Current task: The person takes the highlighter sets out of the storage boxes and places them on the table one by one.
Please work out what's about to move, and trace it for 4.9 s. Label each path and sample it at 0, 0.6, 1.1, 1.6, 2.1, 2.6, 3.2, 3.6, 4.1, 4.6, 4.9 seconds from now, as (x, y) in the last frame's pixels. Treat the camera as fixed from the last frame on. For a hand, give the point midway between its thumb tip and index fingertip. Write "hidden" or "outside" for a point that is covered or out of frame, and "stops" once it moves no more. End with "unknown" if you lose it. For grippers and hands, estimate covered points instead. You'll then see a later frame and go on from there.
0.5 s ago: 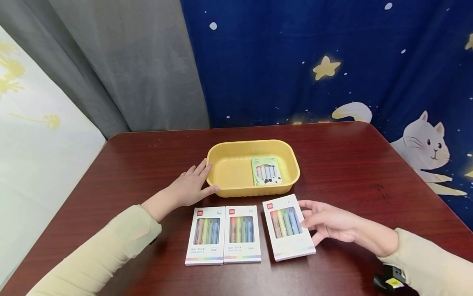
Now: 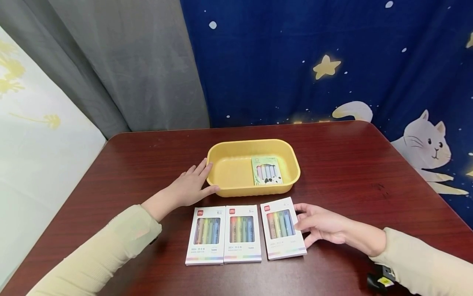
right hand: (286, 221) (285, 223) (288, 223) (287, 220) (287, 200) (289, 159) (285, 150) (284, 151) (286, 153) stops

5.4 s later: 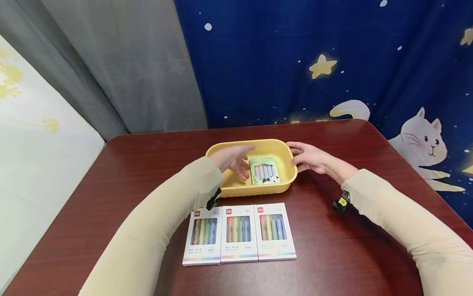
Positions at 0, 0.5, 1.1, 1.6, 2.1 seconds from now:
left hand: (246, 153) (247, 152) (252, 156) (260, 159) (259, 160)

